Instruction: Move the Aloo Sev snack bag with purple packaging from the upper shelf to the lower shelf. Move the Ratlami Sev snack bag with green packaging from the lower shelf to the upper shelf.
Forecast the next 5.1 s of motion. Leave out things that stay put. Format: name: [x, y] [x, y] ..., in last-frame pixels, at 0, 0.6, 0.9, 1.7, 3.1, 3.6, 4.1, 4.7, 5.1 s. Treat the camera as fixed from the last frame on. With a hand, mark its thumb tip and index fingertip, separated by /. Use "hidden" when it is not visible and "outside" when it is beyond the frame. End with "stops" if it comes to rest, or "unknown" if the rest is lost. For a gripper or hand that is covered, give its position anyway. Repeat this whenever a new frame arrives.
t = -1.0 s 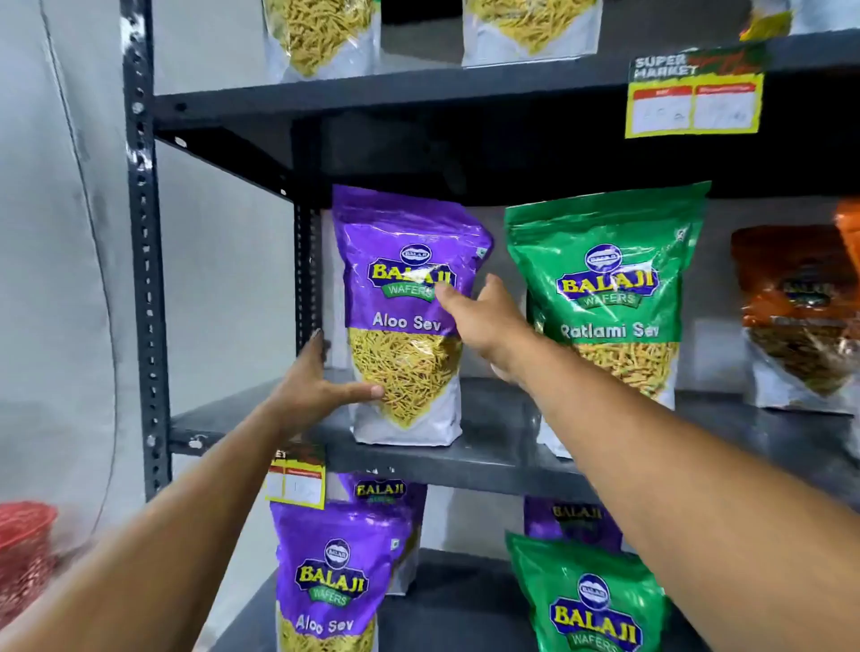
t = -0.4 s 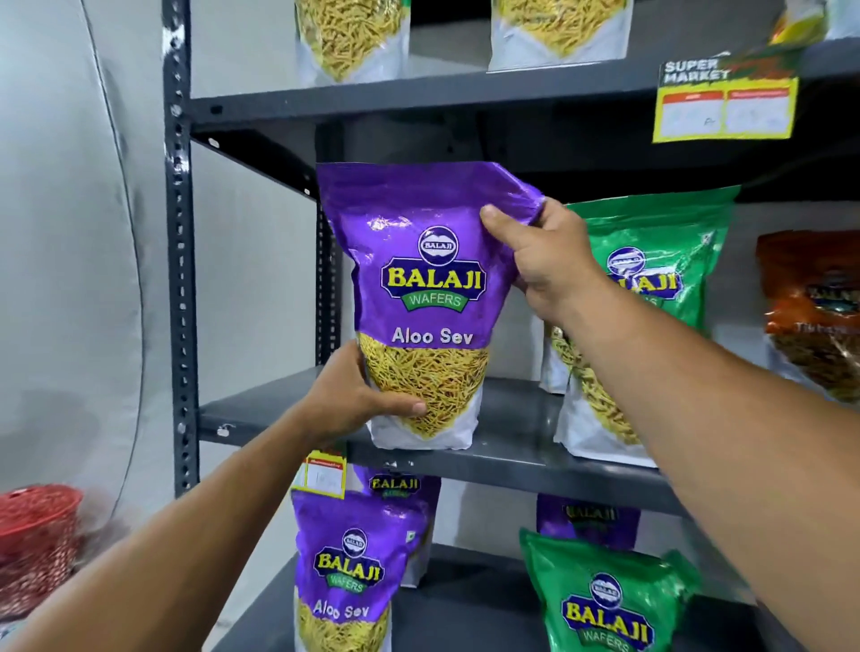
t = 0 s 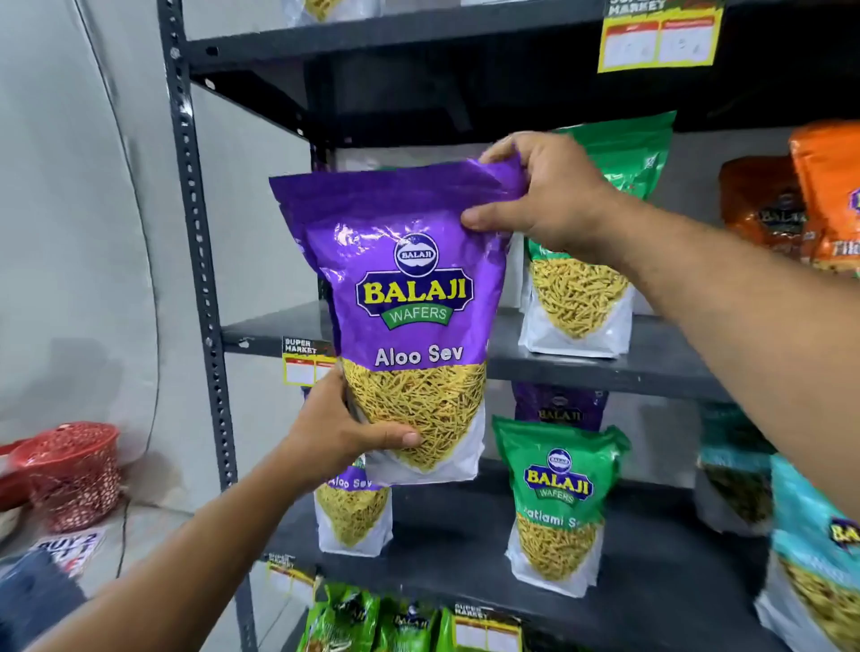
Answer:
purple Balaji Aloo Sev bag: [410, 329] [435, 504] [436, 493] [444, 488] stops
green Balaji Ratlami Sev bag: [556, 505] [556, 505] [556, 505] [555, 505] [487, 302] [442, 241] [441, 243] [404, 243] [366, 240]
left hand: [415, 447]/[390, 382] [448, 579]/[409, 535] [451, 560]/[416, 514] [553, 606]/[491, 513] [478, 427]/[449, 369] [435, 323]/[419, 302] [428, 330]/[415, 286] [373, 328]/[376, 309] [337, 322]/[344, 303]
right hand: [458, 223]/[474, 177] [476, 410]/[469, 409] [472, 409]/[472, 413] [560, 451]/[560, 429] [527, 159]/[496, 143] [484, 144]/[457, 135] [472, 226]/[468, 174] [427, 334]/[441, 314] [386, 328]/[404, 306]

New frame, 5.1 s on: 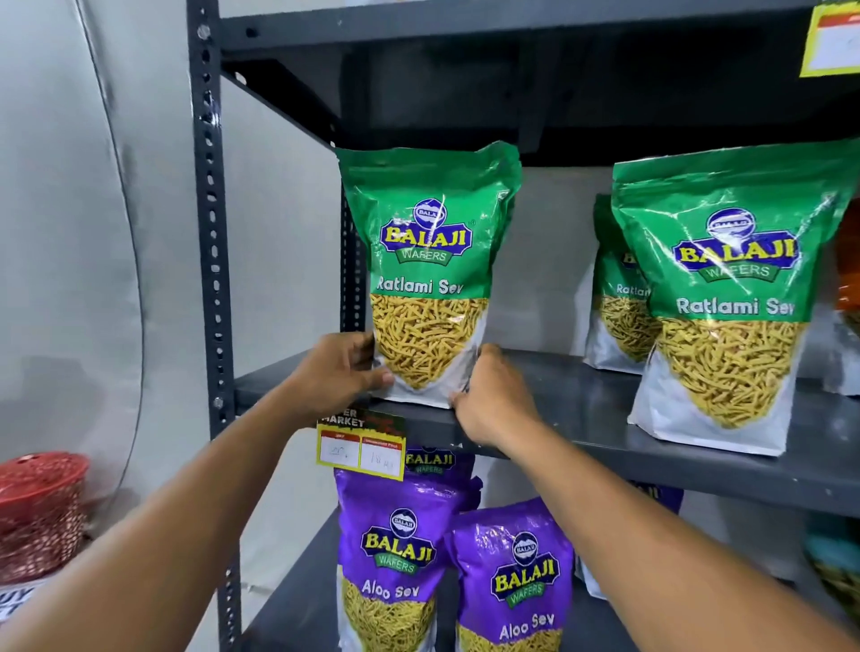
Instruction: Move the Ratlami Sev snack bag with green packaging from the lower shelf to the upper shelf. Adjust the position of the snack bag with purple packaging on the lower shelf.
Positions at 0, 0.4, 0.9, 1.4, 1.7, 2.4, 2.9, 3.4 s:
purple Balaji Aloo Sev bag: [517, 598] [517, 598] [517, 598] [517, 598] [517, 598] [621, 629] [686, 639] [686, 637]
green Balaji Ratlami Sev bag: [427, 278] [428, 278] [425, 298] stops
left hand: [387, 381]/[398, 357] [388, 382]/[401, 356] [376, 392]/[352, 348] outside/[422, 632] outside outside outside outside
right hand: [454, 394]/[475, 364] [453, 396]/[473, 364] [498, 421]/[501, 365] [609, 651]/[591, 596] outside/[561, 632] outside outside outside

